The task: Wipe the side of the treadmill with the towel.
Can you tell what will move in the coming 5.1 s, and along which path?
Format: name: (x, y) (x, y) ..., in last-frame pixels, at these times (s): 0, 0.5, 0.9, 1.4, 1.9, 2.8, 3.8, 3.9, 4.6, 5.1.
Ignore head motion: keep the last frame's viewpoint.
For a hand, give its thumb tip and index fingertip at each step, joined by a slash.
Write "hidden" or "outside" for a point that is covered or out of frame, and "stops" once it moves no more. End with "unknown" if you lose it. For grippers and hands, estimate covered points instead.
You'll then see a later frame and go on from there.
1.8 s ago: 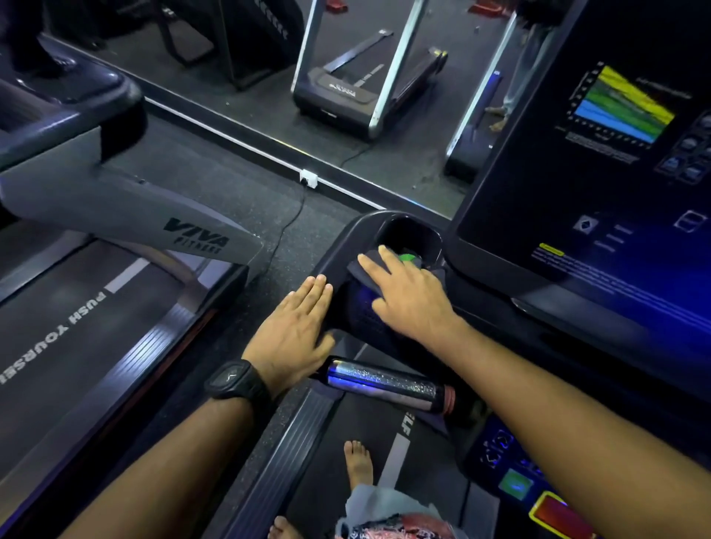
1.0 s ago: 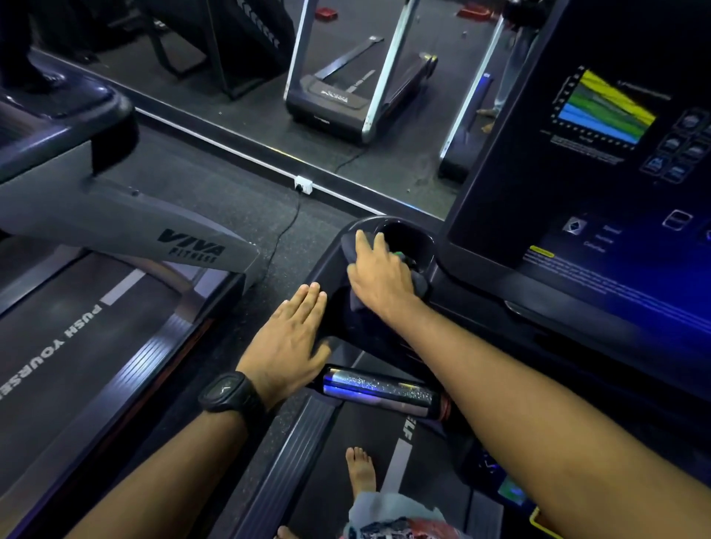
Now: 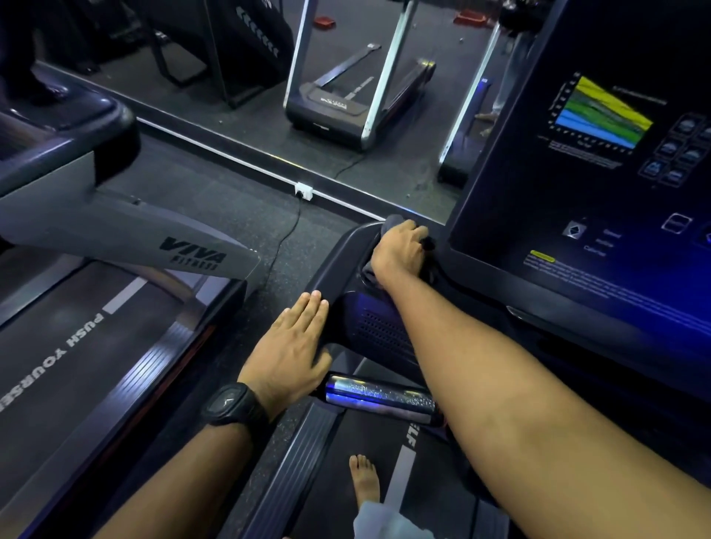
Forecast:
dark grey and green towel: (391, 250) (392, 266) (406, 243) (425, 240) (400, 254) (385, 258) (429, 231) (433, 235) (393, 243) (398, 259)
right hand: (389, 244)/(407, 232) (385, 266)/(389, 263) (394, 263)/(394, 253) (397, 276)/(400, 263) (390, 257)/(388, 250) (391, 266)/(386, 256) (400, 269)/(404, 258) (404, 268)/(408, 262) (378, 256)/(395, 222) (396, 267)/(392, 257)

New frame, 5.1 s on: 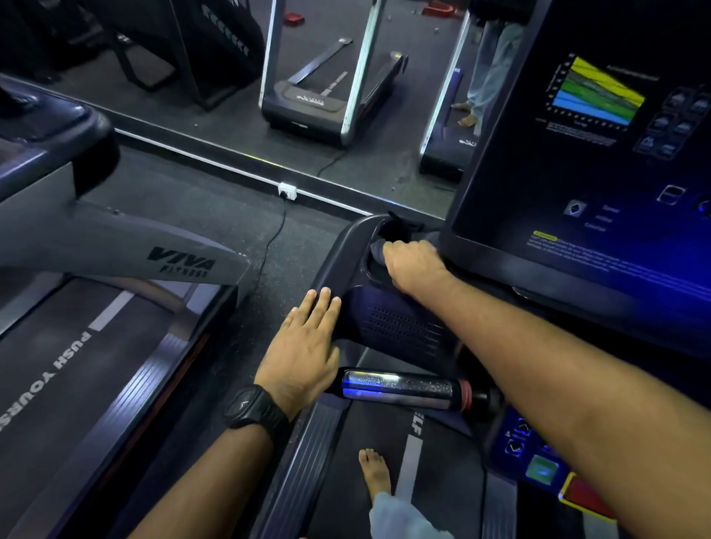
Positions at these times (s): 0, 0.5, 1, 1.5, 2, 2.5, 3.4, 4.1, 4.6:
dark grey and green towel: (400, 251) (410, 242) (428, 231) (422, 227) (425, 242) (402, 257) (396, 307) (416, 316) (441, 324)
right hand: (398, 260)/(393, 250) (398, 246)/(391, 243) (408, 263)/(412, 248) (400, 261)/(392, 245) (396, 273)/(396, 264) (382, 269)/(380, 237) (384, 349)/(351, 311) (397, 353)/(365, 325) (430, 347)/(393, 339)

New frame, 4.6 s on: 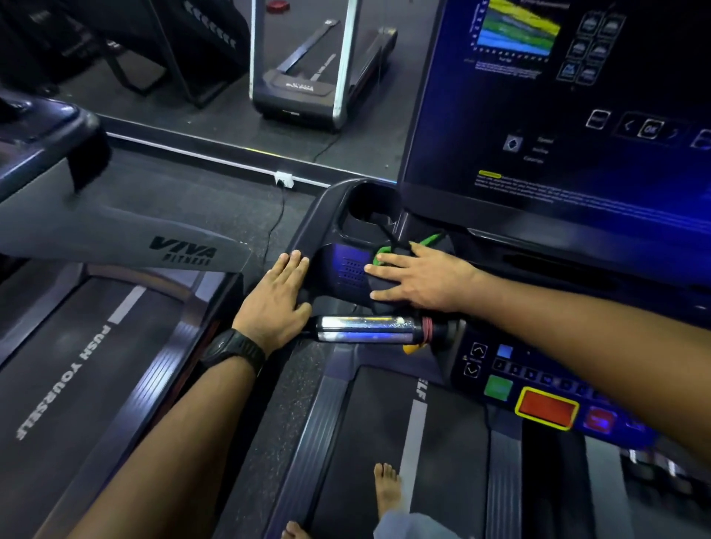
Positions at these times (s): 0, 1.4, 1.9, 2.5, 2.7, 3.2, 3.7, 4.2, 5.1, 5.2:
dark grey and green towel: (405, 270) (388, 264) (366, 267) (355, 265) (352, 262) (333, 267) (344, 258) (338, 270) (345, 253) (351, 245)
right hand: (397, 292)/(363, 288) (381, 287)/(352, 295) (369, 291)/(339, 296) (352, 285)/(323, 284) (349, 284)/(321, 281) (342, 292)/(328, 296) (338, 287)/(319, 286) (334, 297)/(320, 300) (346, 279)/(326, 264) (348, 271)/(327, 246)

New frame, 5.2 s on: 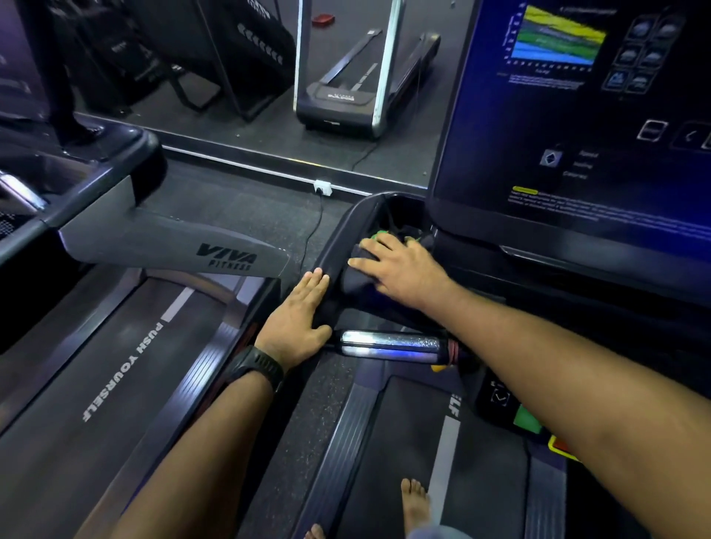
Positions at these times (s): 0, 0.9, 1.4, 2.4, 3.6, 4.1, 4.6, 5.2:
dark grey and green towel: (380, 260) (381, 344) (358, 345) (360, 340) (377, 349) (389, 346) (410, 344) (401, 348)
left hand: (323, 326)/(325, 274) (309, 330)/(317, 289) (307, 328)/(317, 288) (316, 352)/(317, 294) stops
right hand: (377, 286)/(356, 260) (322, 346)/(340, 305) (326, 313)/(353, 310) (336, 315)/(350, 314) (357, 321)/(378, 320) (368, 337)/(389, 335) (393, 305)/(407, 312) (381, 316)/(398, 318)

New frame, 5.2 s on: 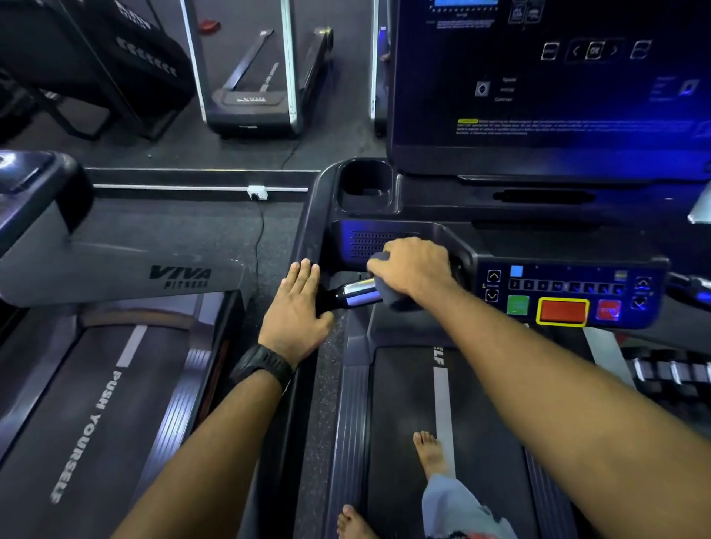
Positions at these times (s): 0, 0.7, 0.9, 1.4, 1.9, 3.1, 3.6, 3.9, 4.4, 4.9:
dark grey and green towel: (400, 283) (375, 283) (363, 289) (366, 293) (379, 286) (412, 284) (417, 282) (386, 289) stops
right hand: (377, 259)/(389, 260) (343, 273)/(360, 273) (329, 270)/(346, 270) (324, 298)/(340, 290) (357, 267)/(370, 267) (400, 316)/(387, 310) (417, 313)/(406, 311) (394, 317)/(381, 315) (390, 318)/(374, 315) (381, 316)/(348, 314)

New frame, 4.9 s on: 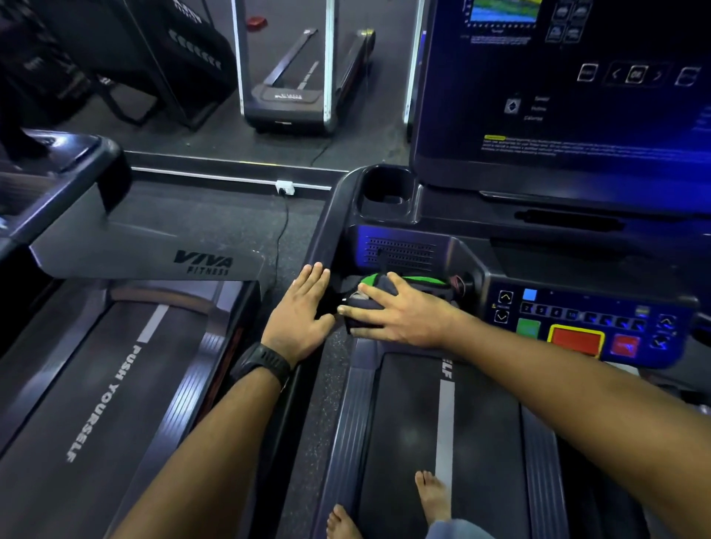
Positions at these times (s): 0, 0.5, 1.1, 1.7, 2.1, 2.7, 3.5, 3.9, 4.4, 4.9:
dark grey and green towel: (394, 297) (375, 293) (348, 294) (325, 347) (317, 339) (315, 291) (317, 361) (306, 352) (320, 394) (314, 378)
left hand: (329, 315)/(325, 268) (325, 317)/(323, 269) (309, 324)/(315, 280) (301, 351)/(307, 310) (296, 353)/(300, 312) (301, 369)/(296, 328) (293, 397)/(290, 350) (295, 396)/(289, 356) (298, 410)/(288, 364) (295, 421)/(286, 372)
right hand: (386, 324)/(354, 319) (358, 316)/(331, 278) (335, 309)/(338, 263) (306, 344)/(329, 322) (302, 347)/(328, 318) (301, 299)/(320, 265) (308, 359)/(327, 338) (306, 356)/(329, 326) (302, 386)/(325, 362) (304, 381)/(327, 355)

